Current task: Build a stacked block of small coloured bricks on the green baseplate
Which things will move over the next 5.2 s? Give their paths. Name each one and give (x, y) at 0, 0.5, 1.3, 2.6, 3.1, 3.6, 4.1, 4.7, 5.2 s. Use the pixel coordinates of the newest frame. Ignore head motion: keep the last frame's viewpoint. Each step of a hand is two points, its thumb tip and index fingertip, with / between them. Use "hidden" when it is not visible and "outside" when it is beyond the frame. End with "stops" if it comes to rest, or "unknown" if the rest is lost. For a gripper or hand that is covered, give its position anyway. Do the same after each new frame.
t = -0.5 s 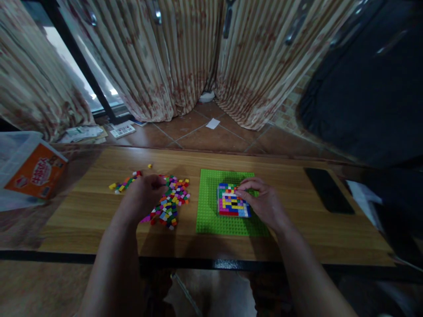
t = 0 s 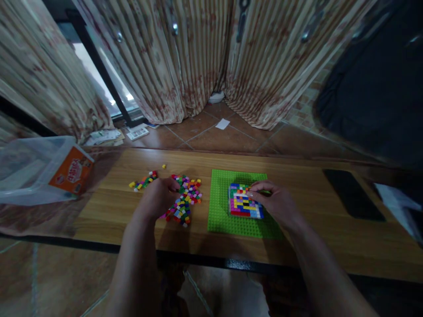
small white brick: hidden hidden (219, 182) (239, 191) (236, 197) (264, 178) (253, 181) (248, 186) (248, 187)
left hand: (177, 196)/(178, 194) (180, 194)/(183, 187) (220, 187)/(220, 184) (244, 194)/(240, 195) (245, 198)/(239, 204) (231, 187)/(225, 190) (231, 186)/(225, 190) (231, 187)/(225, 188) (234, 188)/(227, 191)
right hand: (246, 192)/(249, 194) (247, 193)/(248, 194) (257, 184)/(252, 183) (241, 193)/(237, 192) (240, 199)/(234, 200) (264, 181)/(261, 176) (256, 182)/(251, 182) (248, 185)/(245, 184) (247, 186)/(245, 185)

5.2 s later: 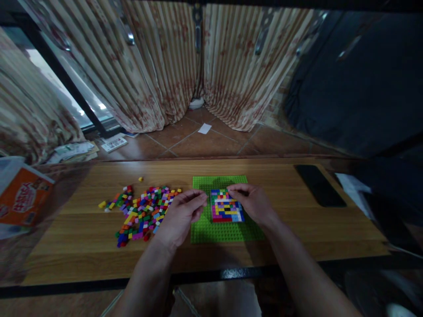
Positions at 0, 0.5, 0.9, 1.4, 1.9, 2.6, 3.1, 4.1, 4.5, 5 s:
small pale brick: hidden hidden (212, 199) (216, 200) (237, 187) (232, 192) (230, 192) hidden hidden hidden
small green brick: hidden hidden hidden hidden hidden hidden hidden (216, 198) (217, 197) (240, 189)
left hand: (212, 197)/(206, 200) (213, 198)/(209, 201) (219, 200)/(215, 205) (221, 200)/(216, 207) (208, 192)/(207, 199) (203, 194)/(202, 191) (209, 197)/(205, 188) (217, 203)/(221, 197) (216, 203)/(221, 199) (204, 195)/(207, 197)
right hand: (228, 191)/(226, 191) (236, 187)/(232, 183) (217, 203)/(211, 198) (218, 206)/(215, 203) (236, 191)/(234, 190) (233, 191)/(231, 191) (233, 193)/(230, 191) (221, 200)/(215, 197) (221, 199)/(213, 196) (240, 189)/(237, 187)

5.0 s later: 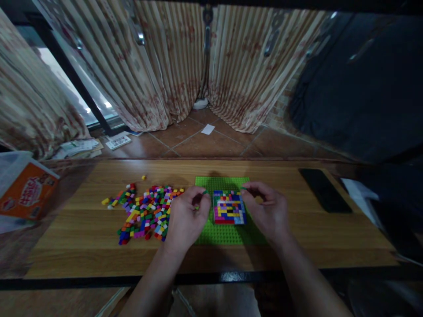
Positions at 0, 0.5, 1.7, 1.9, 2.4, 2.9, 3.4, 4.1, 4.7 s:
small green brick: (243, 191) (241, 191) (234, 192) (233, 193) hidden hidden hidden hidden hidden
small dark green brick: hidden hidden (215, 195) (215, 194) (215, 194) (220, 199) (245, 188) (237, 194) (237, 195)
left hand: (207, 196)/(210, 198) (210, 196)/(212, 197) (216, 199)/(218, 199) (215, 199)/(218, 197) (214, 199)/(219, 195) (222, 202)/(226, 207) (217, 198)/(218, 206) (212, 196)/(214, 204) (160, 188)/(165, 189)
right hand: (243, 191)/(241, 189) (244, 192)/(239, 189) (232, 197)/(235, 189) (232, 197)/(234, 189) (236, 193)/(230, 189) (224, 204)/(216, 197) (244, 192)/(242, 189) (235, 197)/(238, 194) (234, 197)/(235, 193)

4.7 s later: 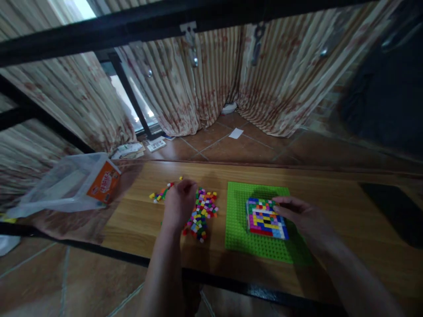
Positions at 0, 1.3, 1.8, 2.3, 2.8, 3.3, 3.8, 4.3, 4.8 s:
small magenta brick: hidden hidden hidden (271, 201) (297, 196) (275, 200) (274, 200) hidden hidden
small dark purple brick: hidden hidden (239, 197) (266, 199) (253, 189) (253, 190) (257, 192) (260, 195) (267, 200)
left hand: (196, 188)/(200, 190) (201, 199)/(202, 197) (241, 202)/(242, 206) (267, 206)/(272, 207) (257, 195)/(257, 198) (256, 196)/(256, 199) (258, 198)/(259, 199) (262, 202)/(265, 201) (266, 204)/(272, 203)
right hand: (270, 205)/(270, 201) (282, 198)/(278, 198) (275, 196)/(268, 195) (274, 203)/(266, 201) (292, 195)/(285, 197) (277, 200)/(270, 201) (275, 200)/(268, 201) (284, 197)/(275, 192) (272, 200)/(265, 201)

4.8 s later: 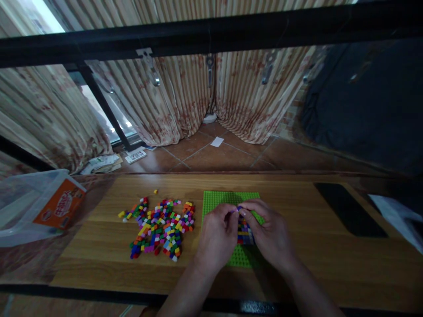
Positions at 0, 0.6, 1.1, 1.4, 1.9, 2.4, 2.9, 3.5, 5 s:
small dark purple brick: (238, 209) (261, 204) (248, 208) (248, 208) (248, 207) hidden hidden hidden hidden
small pink brick: hidden (229, 204) (229, 204) (227, 203) (230, 204) (235, 206) (239, 208) (228, 201) (228, 201)
small yellow brick: hidden hidden hidden hidden hidden (239, 207) (242, 208) (252, 205) (252, 207)
left hand: (237, 213)/(244, 212) (228, 205)/(232, 205) (229, 206)/(232, 206) (228, 206)/(232, 205) (230, 206)/(234, 204) (236, 210)/(239, 206) (241, 212)/(244, 211) (232, 205)/(233, 205) (230, 205)/(232, 205)
right hand: (242, 209)/(236, 210) (262, 205)/(259, 206) (252, 208)/(246, 210) (252, 208)/(245, 211) (251, 207)/(243, 211) (251, 208)/(243, 206) (244, 212)/(238, 213) (253, 208)/(251, 208) (253, 204)/(256, 212)

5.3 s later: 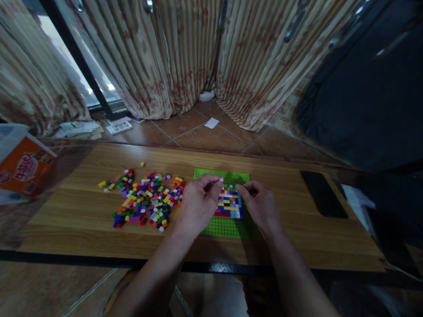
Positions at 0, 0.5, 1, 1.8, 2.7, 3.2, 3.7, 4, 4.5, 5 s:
small pink brick: (221, 180) (225, 183) (230, 187) (245, 189) (241, 187) (238, 187) hidden hidden hidden hidden
small lavender brick: hidden hidden hidden (222, 183) (221, 183) (222, 183) (223, 184) (228, 186) (238, 189) (233, 191)
left hand: (222, 183)/(225, 183) (225, 187)/(229, 185) (229, 190)/(232, 188) (221, 185)/(221, 184) (222, 185)/(222, 185) (222, 185)/(223, 184) (223, 187)/(224, 186) (227, 189)/(229, 188) (214, 181)/(216, 178) (214, 182)/(217, 179)
right hand: (237, 185)/(241, 192) (240, 183)/(240, 190) (234, 187)/(228, 188) (247, 189)/(243, 192) (242, 187)/(240, 186) (238, 185)/(237, 188) (244, 181)/(240, 186) (237, 189)/(233, 186) (240, 190)/(238, 191) (234, 191)/(235, 192)

